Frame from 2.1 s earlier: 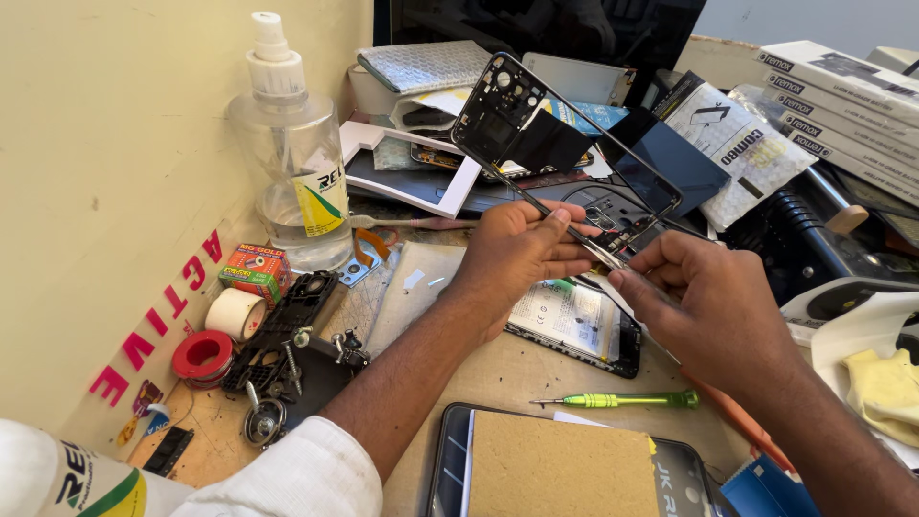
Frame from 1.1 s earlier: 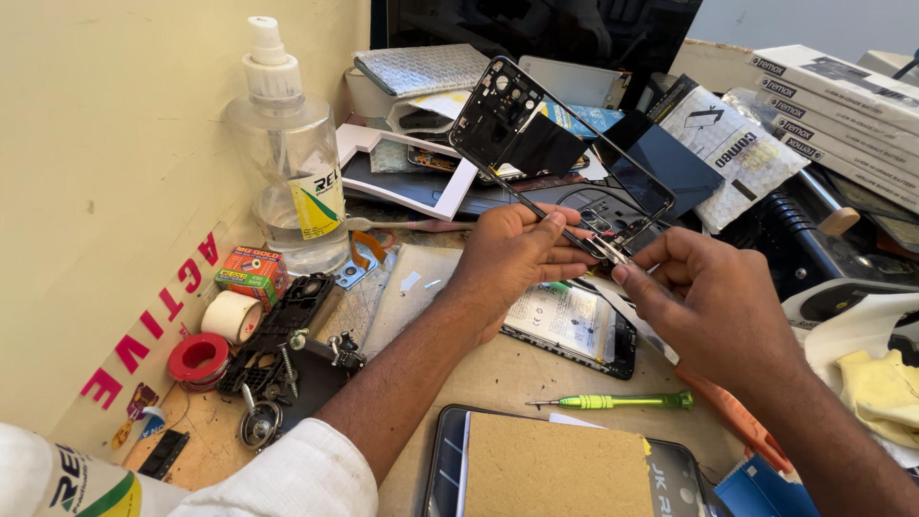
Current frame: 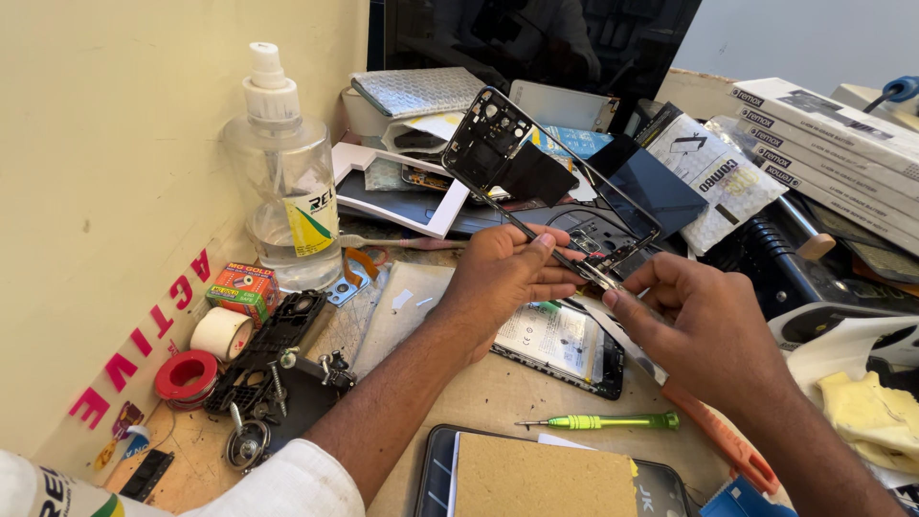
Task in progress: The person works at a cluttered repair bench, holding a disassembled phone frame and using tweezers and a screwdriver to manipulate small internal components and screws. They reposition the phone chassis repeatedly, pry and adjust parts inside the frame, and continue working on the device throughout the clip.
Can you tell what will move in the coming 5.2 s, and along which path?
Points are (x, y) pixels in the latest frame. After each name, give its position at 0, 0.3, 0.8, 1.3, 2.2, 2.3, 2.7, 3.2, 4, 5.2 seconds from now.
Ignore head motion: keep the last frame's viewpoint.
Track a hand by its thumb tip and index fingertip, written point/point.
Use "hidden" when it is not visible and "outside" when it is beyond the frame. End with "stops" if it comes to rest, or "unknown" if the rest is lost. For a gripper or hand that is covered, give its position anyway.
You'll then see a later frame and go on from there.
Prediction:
metal tweezers: (615, 289) (613, 287) (613, 288) (612, 293) (599, 290) (598, 289) (594, 287) (592, 283) (599, 275) (604, 281)
right hand: (609, 300)/(633, 305) (606, 301)/(632, 304) (602, 300)/(627, 306) (600, 300)/(626, 310) (592, 302)/(610, 300) (589, 300)/(609, 301) (587, 298)/(602, 298) (583, 299)/(603, 299) (592, 289)/(606, 292) (601, 296)/(618, 298)

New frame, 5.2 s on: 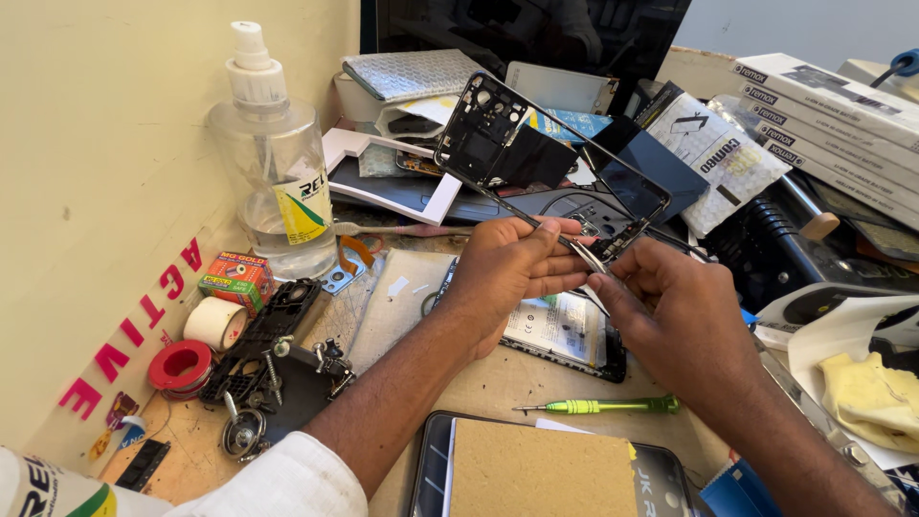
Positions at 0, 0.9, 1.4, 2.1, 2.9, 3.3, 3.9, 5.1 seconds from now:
black phone frame: (550, 168) (553, 166) (552, 168) (562, 165) (566, 167) (567, 164) (566, 162) (558, 214)
metal tweezers: (603, 271) (605, 265) (606, 260) (622, 263) (619, 266) (621, 267) (620, 268) (643, 265)
left hand: (550, 220)/(578, 232) (551, 223)/(577, 227) (550, 221)/(576, 226) (561, 213)/(586, 222) (561, 215)/(588, 227) (563, 214)/(589, 225) (565, 215)/(588, 226) (594, 226)/(604, 229)
right hand: (600, 287)/(618, 288) (598, 281)/(613, 284) (600, 275)/(605, 280) (614, 272)/(622, 271) (611, 276)/(628, 280) (611, 275)/(626, 281) (611, 276)/(627, 280) (620, 274)/(644, 270)

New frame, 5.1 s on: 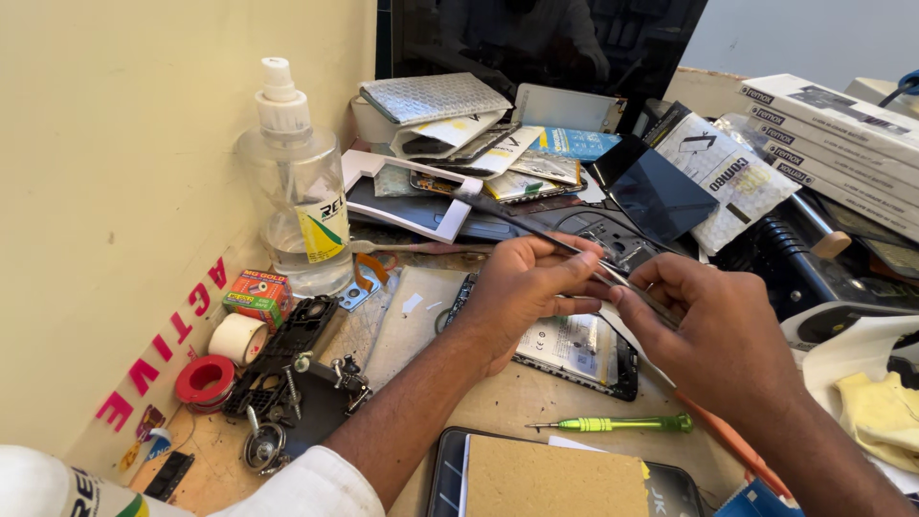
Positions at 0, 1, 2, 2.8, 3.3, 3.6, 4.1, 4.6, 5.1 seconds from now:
black phone frame: (553, 241) (543, 235) (553, 209) (567, 194) (567, 190) (564, 190) (563, 191) (556, 191) (581, 195)
metal tweezers: (635, 290) (636, 297) (645, 290) (629, 296) (618, 295) (614, 293) (614, 294) (609, 296) (643, 292)
left hand: (586, 253)/(598, 256) (581, 249)/(588, 259) (578, 272)/(588, 261) (577, 256)/(587, 245) (572, 251)/(588, 247) (569, 249)/(590, 250) (569, 248)/(593, 250) (561, 247)/(583, 246) (577, 267)/(594, 263)
right hand: (612, 299)/(636, 295) (611, 303)/(636, 298) (623, 296)/(646, 298) (611, 309)/(639, 306) (607, 308)/(634, 306) (600, 307)/(629, 306) (600, 308)/(631, 306) (600, 306)/(625, 314) (606, 302)/(609, 276)

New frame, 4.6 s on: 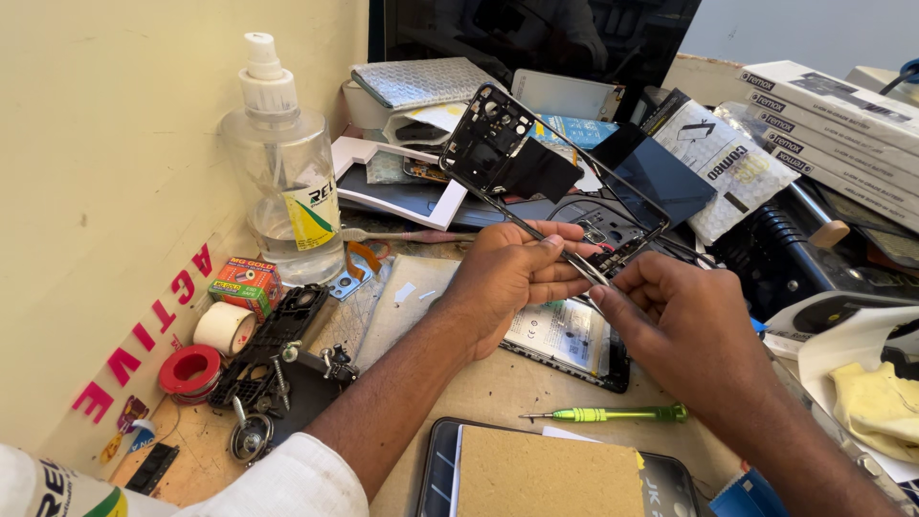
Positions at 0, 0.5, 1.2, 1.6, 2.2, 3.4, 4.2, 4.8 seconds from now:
black phone frame: (553, 181) (578, 185) (610, 196) (615, 197) (605, 199) (570, 221) (572, 200) (591, 200)
metal tweezers: (603, 284) (636, 281) (628, 288) (623, 289) (624, 290) (632, 278) (697, 258) (645, 285)
left hand: (557, 236)/(578, 235) (572, 256)/(589, 252) (591, 270)/(612, 264) (588, 272)/(614, 273) (596, 271)/(618, 273) (593, 277)/(598, 283) (586, 268)/(594, 274) (590, 274)/(607, 267)
right hand: (594, 294)/(619, 302) (600, 290)/(604, 265) (594, 291)/(612, 293) (600, 298)/(607, 276) (603, 300)/(623, 282) (606, 285)/(622, 283) (659, 261)/(647, 275) (612, 297)/(618, 281)

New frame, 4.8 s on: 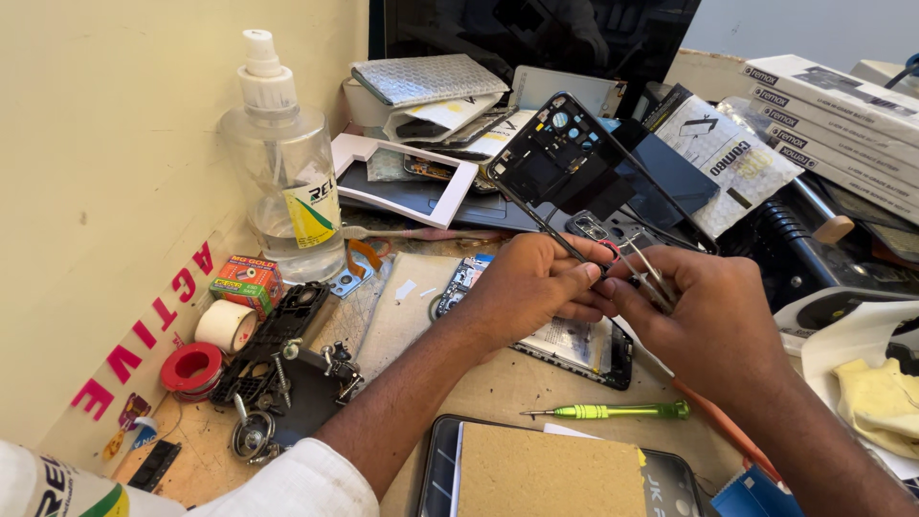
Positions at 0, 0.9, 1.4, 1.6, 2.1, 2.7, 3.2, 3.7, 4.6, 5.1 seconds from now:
black phone frame: (596, 194) (603, 209) (604, 212) (604, 213) (604, 220) (594, 230) (574, 210) (560, 209) (567, 212) (578, 216)
metal tweezers: (650, 279) (640, 279) (662, 268) (665, 265) (671, 265) (666, 263) (639, 272) (627, 265) (633, 284) (628, 281)
left hand: (595, 267)/(612, 261) (598, 278)/(611, 288) (594, 283)/(612, 284) (595, 283)/(610, 287) (596, 288)/(608, 283) (592, 258)/(600, 281) (588, 242)/(607, 270) (571, 230)/(598, 253) (574, 227)/(602, 242) (583, 229)/(609, 243)
right hand: (618, 291)/(623, 275) (606, 281)/(620, 283) (620, 273)/(625, 283) (623, 275)/(623, 283) (630, 275)/(622, 286) (631, 277)/(629, 285) (613, 289)/(611, 285) (614, 295)/(617, 273) (604, 292)/(625, 296) (609, 289)/(630, 310)

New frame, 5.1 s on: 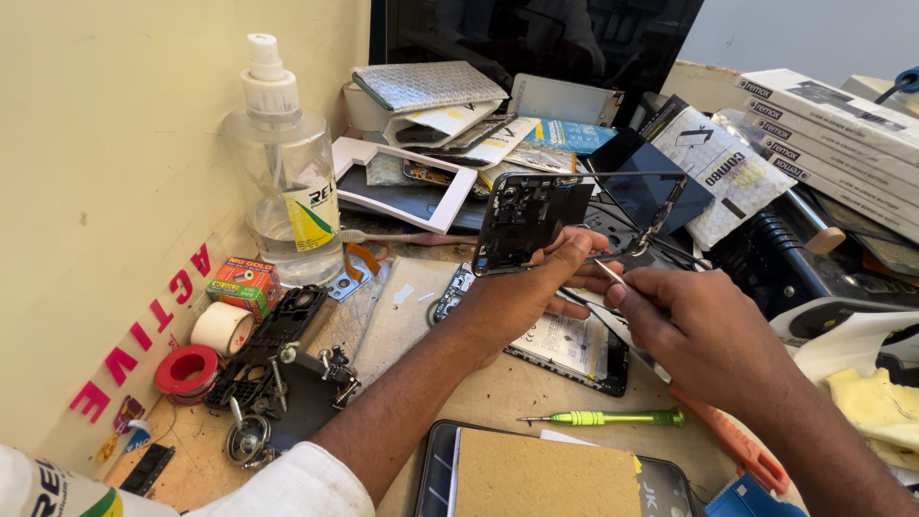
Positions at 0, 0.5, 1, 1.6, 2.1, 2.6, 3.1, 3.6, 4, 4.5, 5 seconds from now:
left hand: (582, 235)/(607, 249) (580, 236)/(604, 251) (575, 240)/(603, 254) (576, 233)/(608, 253) (579, 243)/(608, 258) (589, 245)/(617, 261) (587, 244)/(613, 262) (588, 246)/(617, 265) (592, 245)/(612, 261) stops
right hand: (607, 294)/(628, 316) (617, 282)/(627, 303) (616, 276)/(627, 299) (616, 292)/(619, 272) (626, 284)/(620, 273) (628, 286)/(623, 277) (617, 290)/(618, 273) (609, 301)/(620, 284) (615, 285)/(619, 271) (616, 291)/(621, 280) (604, 296)/(615, 293)

